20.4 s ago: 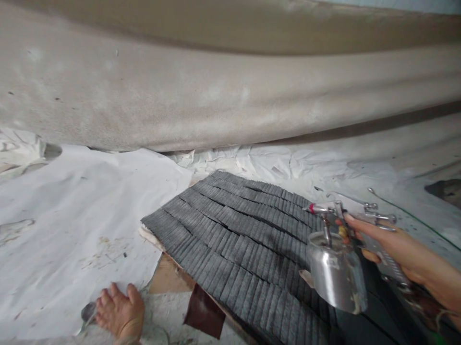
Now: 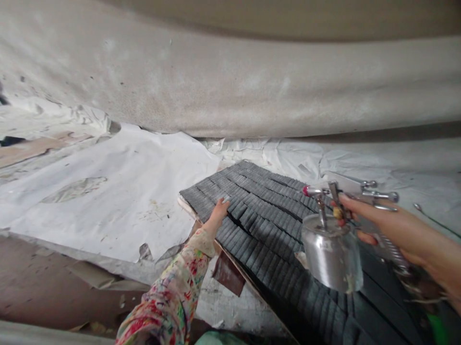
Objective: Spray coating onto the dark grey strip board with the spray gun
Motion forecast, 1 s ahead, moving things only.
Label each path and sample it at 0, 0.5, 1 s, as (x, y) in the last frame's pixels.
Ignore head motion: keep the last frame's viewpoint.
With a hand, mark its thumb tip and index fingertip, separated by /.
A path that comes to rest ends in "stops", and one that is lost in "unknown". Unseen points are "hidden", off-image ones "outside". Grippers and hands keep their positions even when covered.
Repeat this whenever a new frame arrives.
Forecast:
metal spray gun with paint cup: (333, 233) (307, 210) (288, 194)
left hand: (229, 202)/(225, 198) (212, 203)/(209, 197) (181, 223)/(174, 215)

